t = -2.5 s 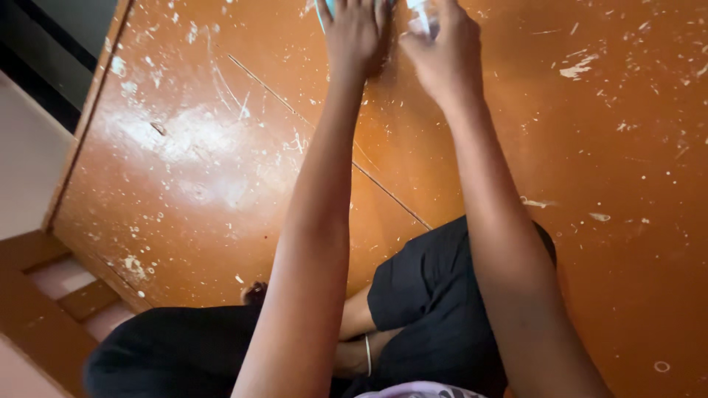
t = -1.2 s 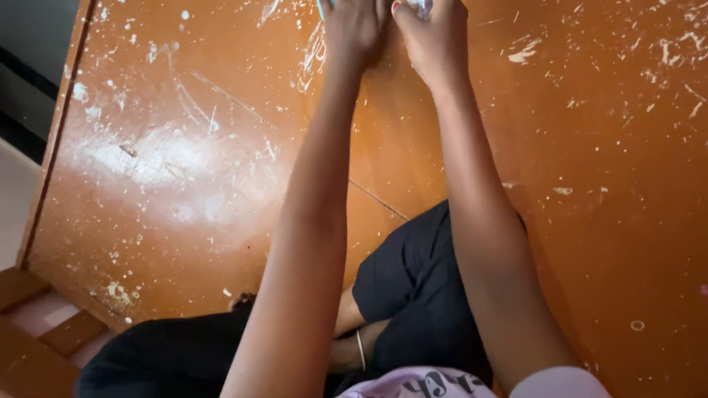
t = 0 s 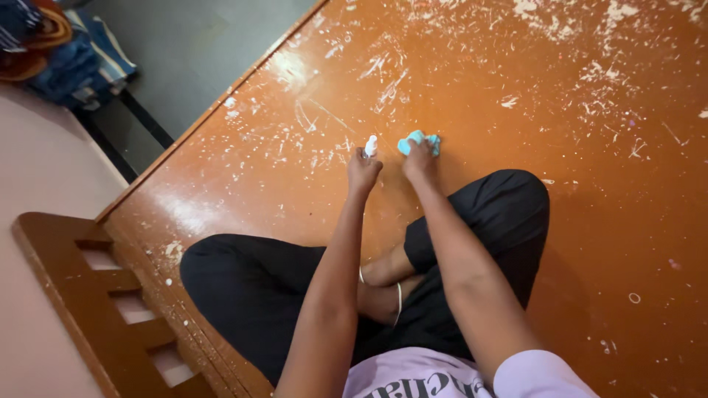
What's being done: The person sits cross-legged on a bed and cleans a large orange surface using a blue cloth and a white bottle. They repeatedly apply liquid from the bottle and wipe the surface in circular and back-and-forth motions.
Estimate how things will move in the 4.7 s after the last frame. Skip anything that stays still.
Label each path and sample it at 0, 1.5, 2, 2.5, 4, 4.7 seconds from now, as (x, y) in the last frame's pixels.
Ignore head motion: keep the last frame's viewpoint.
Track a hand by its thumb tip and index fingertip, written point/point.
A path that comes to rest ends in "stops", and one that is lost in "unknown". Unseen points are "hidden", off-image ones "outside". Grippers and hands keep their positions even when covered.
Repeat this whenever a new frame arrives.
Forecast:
blue cloth: (419, 144) hidden (438, 108) (435, 75) (563, 95) (432, 95)
small clear spray bottle with white top: (370, 149) hidden (399, 118) (400, 116) (396, 130) (397, 130)
left hand: (377, 163)/(369, 155) (410, 152)/(396, 143) (413, 125)/(399, 112) (413, 124)/(392, 107) (410, 139)/(385, 121) (411, 139)/(387, 122)

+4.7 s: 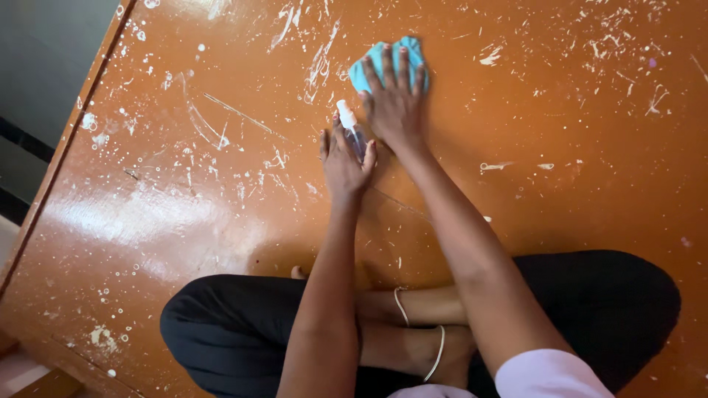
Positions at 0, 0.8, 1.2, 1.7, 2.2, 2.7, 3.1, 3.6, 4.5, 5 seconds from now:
blue cloth: (388, 66) (443, 149) (403, 143) (382, 36) (361, 131) (365, 115) (393, 15) (528, 72) (454, 88) (462, 23)
small clear spray bottle with white top: (351, 129) (349, 128) (317, 133) (320, 141) (312, 135) (312, 136) (309, 145) (310, 142) (388, 122) (385, 117)
left hand: (372, 141)/(335, 119) (370, 140)/(335, 117) (338, 144)/(304, 124) (339, 146)/(300, 130) (334, 144)/(296, 127) (333, 142)/(299, 127) (328, 148)/(301, 127) (331, 147)/(298, 132) (410, 133)/(383, 112) (408, 125)/(379, 108)
right hand: (372, 93)/(378, 55) (418, 175)/(428, 138) (384, 172)/(382, 137) (355, 60)/(361, 22) (345, 164)/(333, 134) (349, 140)/(342, 108) (373, 40)/(378, 2) (496, 84)/(523, 52) (424, 109)/(435, 74) (436, 47)/(451, 9)

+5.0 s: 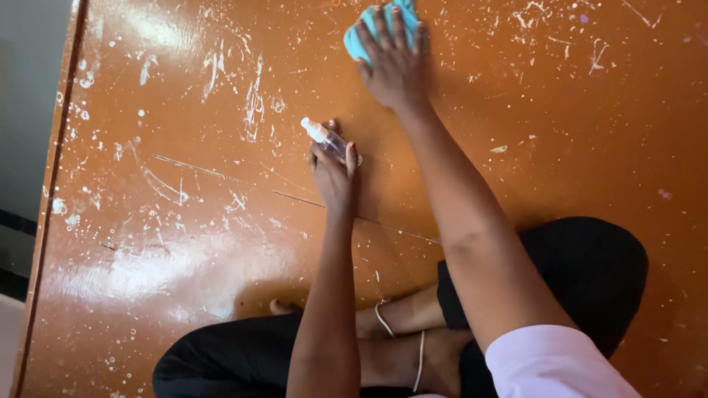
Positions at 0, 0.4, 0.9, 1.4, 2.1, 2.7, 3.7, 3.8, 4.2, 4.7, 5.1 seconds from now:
blue cloth: (382, 30) (524, 48) (455, 146) (424, 171) (436, 197) (465, 191) (491, 179) (503, 179) (501, 179) (424, 178) (569, 150)
small clear spray bottle with white top: (329, 140) (331, 138) (327, 141) (356, 204) (422, 256) (458, 268) (518, 197) (518, 190) (501, 207) (463, 158) (453, 138)
left hand: (352, 144)/(321, 132) (353, 142)/(325, 134) (347, 158)/(325, 137) (371, 217)/(348, 173) (439, 275)/(431, 223) (477, 292)/(463, 234) (527, 211)/(538, 173) (523, 205)/(533, 169) (505, 222)/(525, 164) (471, 167)/(469, 146) (464, 147)/(464, 113)
right hand: (364, 59)/(368, 19) (486, 62)/(512, 26) (422, 164)/(441, 128) (416, 182)/(420, 166) (461, 193)/(435, 182) (480, 200)/(451, 199) (508, 169)/(491, 165) (519, 170)/(500, 164) (523, 180)/(508, 166) (398, 193)/(413, 160) (530, 149)/(560, 122)

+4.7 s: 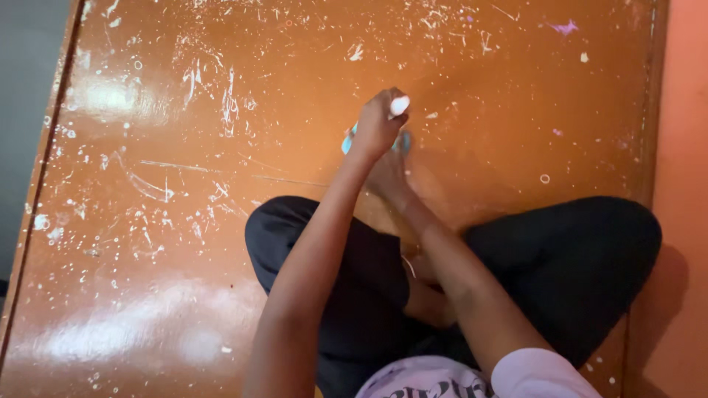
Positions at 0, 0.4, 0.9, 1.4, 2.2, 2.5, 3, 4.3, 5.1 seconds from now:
blue cloth: (374, 140) (479, 104) (360, 125) (406, 33) (443, 105) (442, 74) (471, 6) (489, 165) (430, 125)
small clear spray bottle with white top: (397, 108) (385, 90) (421, 98) (388, 101) (408, 103) (410, 94) (403, 106) (414, 123) (398, 116)
left hand: (405, 115)/(400, 98) (395, 95)/(390, 69) (423, 104)/(424, 76) (399, 100)/(393, 72) (417, 103)/(410, 87) (421, 99)/(407, 88) (412, 111)/(399, 89) (416, 136)/(403, 117) (405, 131)/(390, 114)
right hand: (355, 157)/(363, 128) (451, 109)/(468, 86) (350, 148)/(348, 118) (387, 50)/(393, 24) (421, 122)/(428, 95) (421, 93)/(424, 65) (448, 21)/outside (439, 167)/(461, 145) (409, 142)/(414, 119)

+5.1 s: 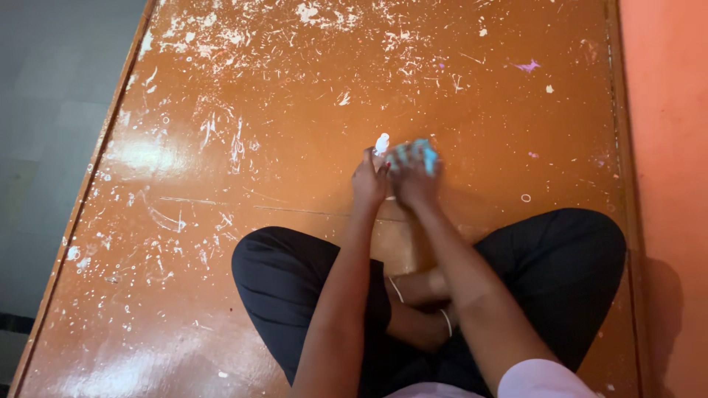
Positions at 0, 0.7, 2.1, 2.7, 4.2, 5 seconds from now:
blue cloth: (414, 157) (401, 130) (409, 135) (396, 60) (387, 141) (294, 93)
small clear spray bottle with white top: (381, 149) (375, 150) (376, 147) (340, 152) (328, 157) (334, 161)
left hand: (388, 162)/(374, 148) (385, 156)/(363, 142) (381, 152)/(358, 138) (345, 155)/(329, 139) (336, 159)/(317, 142) (339, 163)/(321, 151)
right hand: (395, 173)/(399, 152) (390, 150)/(385, 127) (393, 153)/(394, 128) (376, 68)/(383, 45) (373, 156)/(377, 130) (287, 108)/(288, 89)

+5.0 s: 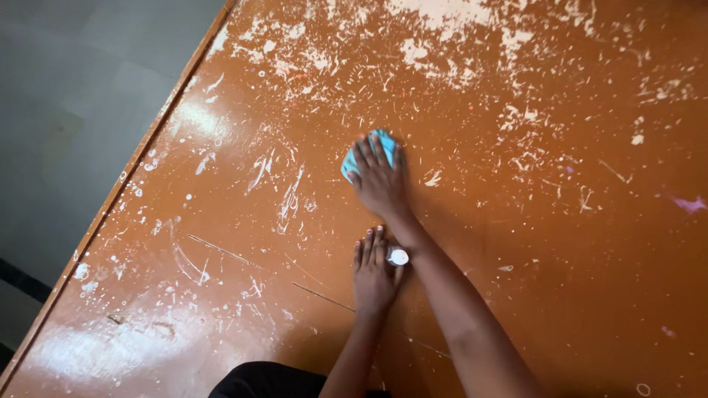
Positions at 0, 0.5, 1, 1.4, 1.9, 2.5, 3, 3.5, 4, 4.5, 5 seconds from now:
blue cloth: (370, 156) (493, 119) (537, 211) (446, 217) (458, 123) (560, 208) (406, 297) (539, 268) (446, 259) (366, 200) (362, 211)
small clear spray bottle with white top: (396, 256) (396, 261) (400, 251) (398, 252) (391, 258) (392, 252) (388, 250) (375, 258) (356, 258) (361, 262) (361, 251)
left hand: (401, 261)/(383, 238) (400, 262)/(385, 241) (400, 257)/(384, 235) (400, 258)/(386, 238) (399, 256)/(384, 239) (399, 255)/(382, 232) (400, 260)/(380, 233) (385, 267)/(359, 240) (376, 265)/(351, 243) stops
right hand: (357, 173)/(363, 148) (470, 123)/(485, 103) (510, 211)/(535, 188) (425, 231)/(437, 201) (443, 133)/(452, 110) (534, 211)/(559, 186) (384, 329)/(387, 300) (512, 275)/(527, 248) (430, 277)/(434, 263) (355, 219)/(350, 190) (355, 235)/(344, 204)

